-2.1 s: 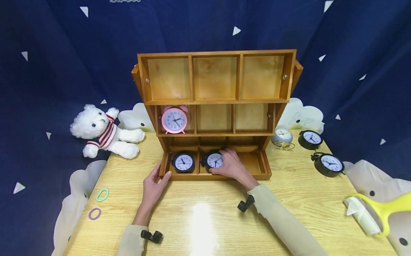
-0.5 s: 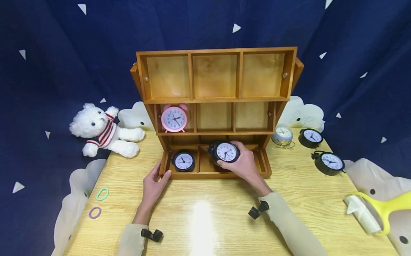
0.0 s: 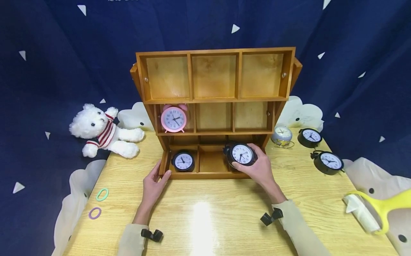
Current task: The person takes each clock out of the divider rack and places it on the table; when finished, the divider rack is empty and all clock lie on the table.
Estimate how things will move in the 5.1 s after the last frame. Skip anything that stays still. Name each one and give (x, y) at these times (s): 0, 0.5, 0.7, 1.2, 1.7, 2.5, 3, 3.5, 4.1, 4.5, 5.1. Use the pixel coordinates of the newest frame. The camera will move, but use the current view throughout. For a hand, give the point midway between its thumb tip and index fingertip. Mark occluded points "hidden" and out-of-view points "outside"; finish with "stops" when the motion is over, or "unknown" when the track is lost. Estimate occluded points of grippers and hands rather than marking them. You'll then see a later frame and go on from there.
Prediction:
black twin-bell alarm clock: (241, 154) (264, 156) (273, 158) (294, 159) (297, 162) stops
right hand: (242, 154) (265, 157) (275, 158) (294, 159) (298, 161) (300, 157) (300, 154) (280, 153) (264, 159) stops

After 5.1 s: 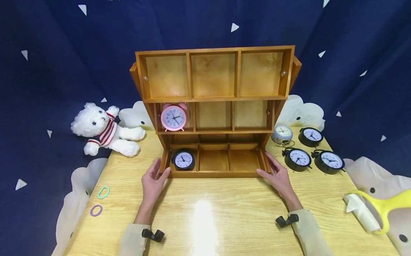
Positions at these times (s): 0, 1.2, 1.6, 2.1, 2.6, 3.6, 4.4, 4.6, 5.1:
pink alarm clock: (173, 117) (174, 118) (174, 118) (175, 118) (176, 118) (174, 121) (160, 142) (152, 151) (133, 164)
left hand: (166, 163) (172, 124) (177, 120) (178, 120) (180, 120) (180, 122) (162, 143) (155, 151) (137, 165)

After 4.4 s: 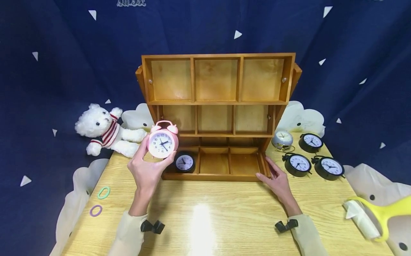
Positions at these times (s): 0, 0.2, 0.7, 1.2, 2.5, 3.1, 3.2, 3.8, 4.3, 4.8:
pink alarm clock: (162, 143) (155, 152) (135, 164) (127, 165) (120, 169) stops
left hand: (165, 144) (157, 152) (139, 166) (132, 167) (123, 171) (123, 164) (127, 163) (155, 159) (170, 158) (180, 160)

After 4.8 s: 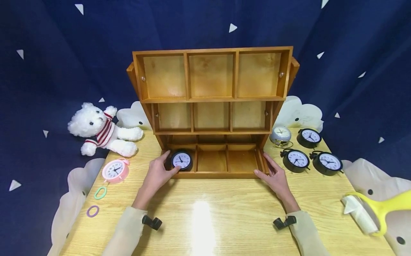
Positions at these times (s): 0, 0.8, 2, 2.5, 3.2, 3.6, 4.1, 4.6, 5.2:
round black clock: (181, 160) (182, 160) (183, 161) (182, 159) (174, 156) (161, 158) (146, 156) (142, 160) (144, 162)
left hand: (177, 159) (183, 159) (186, 161) (186, 159) (178, 156) (165, 157) (149, 155) (146, 157) (147, 161)

